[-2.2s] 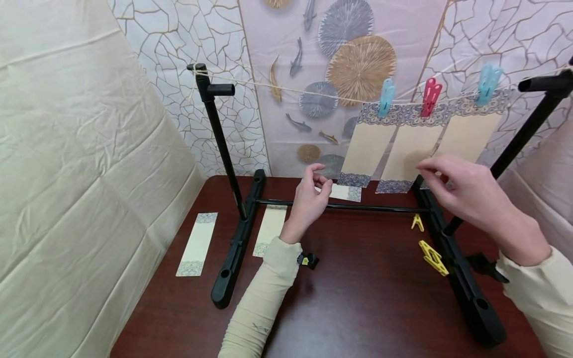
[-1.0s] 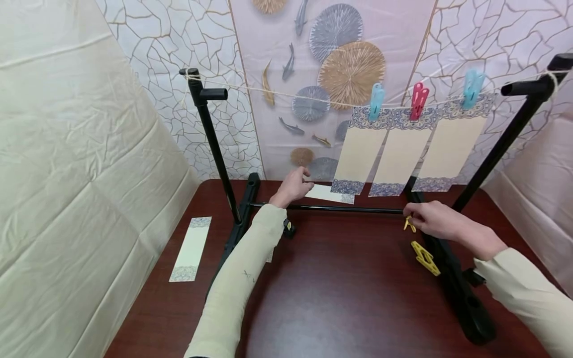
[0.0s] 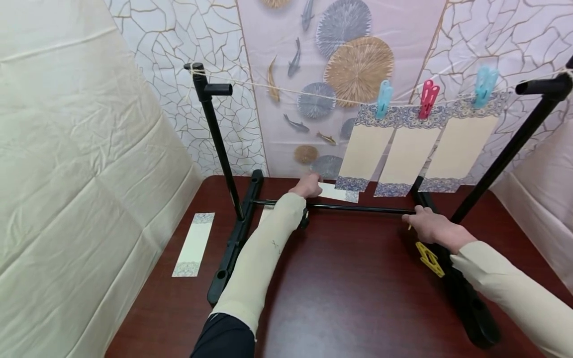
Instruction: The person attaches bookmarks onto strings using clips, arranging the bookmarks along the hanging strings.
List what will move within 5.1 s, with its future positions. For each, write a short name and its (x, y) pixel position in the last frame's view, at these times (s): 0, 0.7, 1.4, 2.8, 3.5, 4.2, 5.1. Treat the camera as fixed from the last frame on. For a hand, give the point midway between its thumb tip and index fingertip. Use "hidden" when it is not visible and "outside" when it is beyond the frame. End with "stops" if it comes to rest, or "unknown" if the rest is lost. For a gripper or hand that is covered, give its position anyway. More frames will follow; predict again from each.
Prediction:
white bookmark with blue patterned ends: (335, 193) (333, 191) (328, 193) (321, 185) (317, 184) (297, 166) (286, 158)
yellow plastic clothespin: (410, 227) hidden hidden hidden (402, 217) (399, 213) (389, 169)
left hand: (325, 185) (325, 185) (317, 194) (311, 178) (304, 164) (302, 146) (293, 132)
right hand: (415, 224) (412, 229) (411, 230) (406, 230) (401, 217) (392, 216) (384, 176)

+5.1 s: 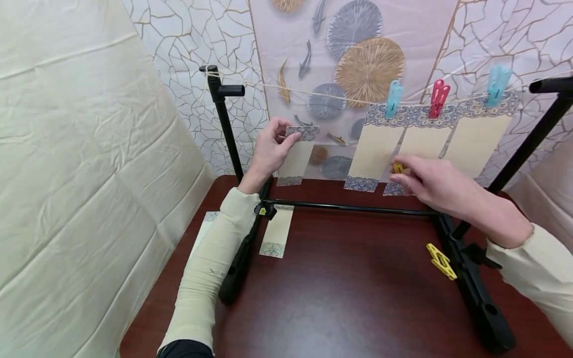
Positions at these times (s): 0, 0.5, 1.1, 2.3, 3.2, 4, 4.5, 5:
white bookmark with blue patterned ends: (296, 156) (305, 160) (325, 156) (336, 149) stops
yellow plastic clothespin: (398, 168) (406, 130) (383, 95) (350, 94) (344, 99) stops
left hand: (303, 132) (311, 128) (328, 117) (339, 107) (331, 114) (299, 150) (288, 175) (290, 198)
right hand: (394, 175) (403, 132) (384, 91) (351, 77) (345, 88) (377, 155) (391, 196) (401, 234)

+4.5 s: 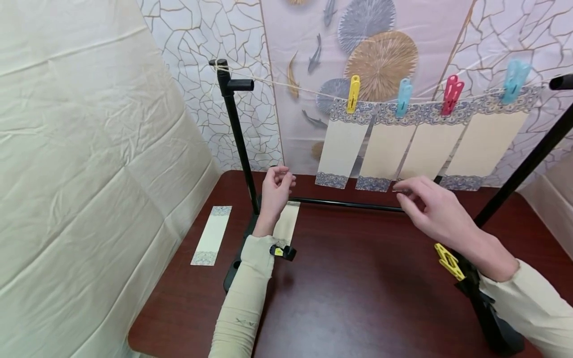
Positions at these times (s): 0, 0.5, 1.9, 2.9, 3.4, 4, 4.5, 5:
cream bookmark with blue patterned ends: (286, 225) (286, 225) (288, 223) (289, 234) (290, 226) (286, 212) (281, 203) (280, 187)
yellow plastic clothespin: (452, 267) (452, 267) (442, 263) (456, 273) (435, 255) (416, 220) (408, 188) (392, 167)
left hand: (296, 171) (297, 194) (295, 221) (294, 224) (295, 218) (290, 202) (286, 193) (286, 178)
right hand: (400, 194) (409, 232) (440, 267) (443, 259) (430, 246) (421, 219) (416, 191) (399, 173)

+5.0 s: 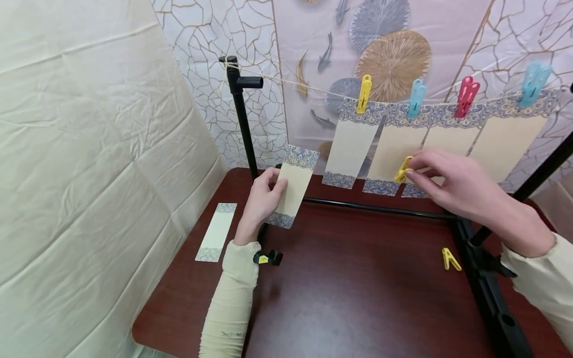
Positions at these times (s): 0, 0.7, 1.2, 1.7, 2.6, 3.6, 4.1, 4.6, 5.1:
cream bookmark with blue patterned ends: (293, 187) (301, 168) (305, 158) (309, 144) (311, 141) (311, 144) (312, 143) (311, 138) (309, 137)
yellow plastic clothespin: (404, 169) (382, 136) (355, 113) (345, 90) (326, 89) (327, 90) (322, 99) (325, 90) (325, 90)
left hand: (292, 178) (299, 160) (304, 150) (307, 137) (308, 132) (307, 134) (309, 134) (301, 140) (284, 151)
right hand: (409, 176) (390, 143) (368, 114) (360, 88) (340, 89) (340, 86) (330, 88) (358, 82) (383, 141)

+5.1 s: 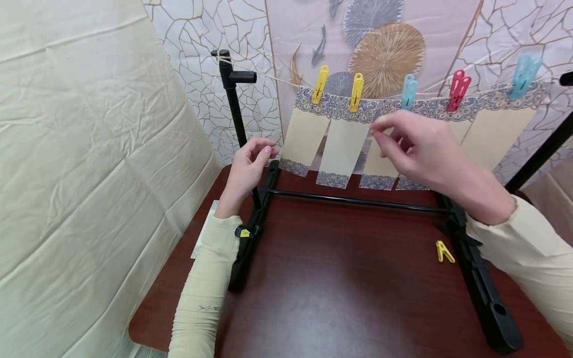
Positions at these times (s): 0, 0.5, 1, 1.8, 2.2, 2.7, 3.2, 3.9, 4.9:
pale green bookmark with patterned ends: (204, 228) (204, 228) (204, 228) (204, 228) (220, 229) (221, 228) (219, 227) (220, 221) (217, 212)
yellow plastic clothespin: (443, 251) (443, 251) (443, 251) (443, 251) (444, 248) (441, 249) (437, 249) (435, 241) (436, 223)
left hand: (278, 146) (266, 159) (242, 173) (224, 203) (222, 209) (222, 216) (222, 225) (217, 219) (212, 202)
right hand: (376, 136) (397, 195) (420, 222) (438, 236) (437, 243) (437, 250) (436, 248) (432, 245) (434, 225)

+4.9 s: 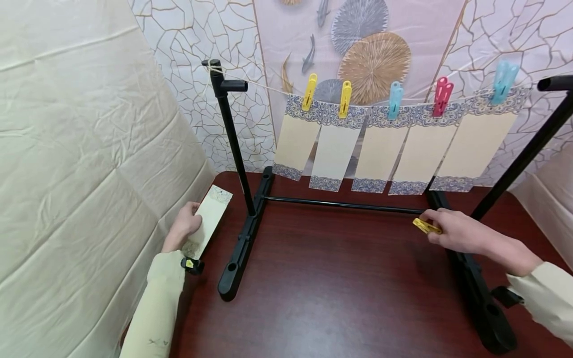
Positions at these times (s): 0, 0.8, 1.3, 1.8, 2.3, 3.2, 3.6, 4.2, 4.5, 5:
pale green bookmark with patterned ends: (208, 221) (202, 203) (201, 194) (210, 181) (221, 166) (241, 145) (249, 139) (254, 138) stops
yellow plastic clothespin: (425, 226) (412, 211) (404, 189) (387, 165) (370, 152) (323, 108) (304, 100) (277, 89) (270, 85) (267, 90)
left hand: (206, 210) (199, 195) (199, 189) (208, 178) (217, 165) (237, 144) (244, 138) (249, 136) stops
right hand: (426, 227) (417, 214) (410, 194) (396, 174) (383, 154) (336, 111) (319, 93) (289, 81) (281, 77) (276, 79)

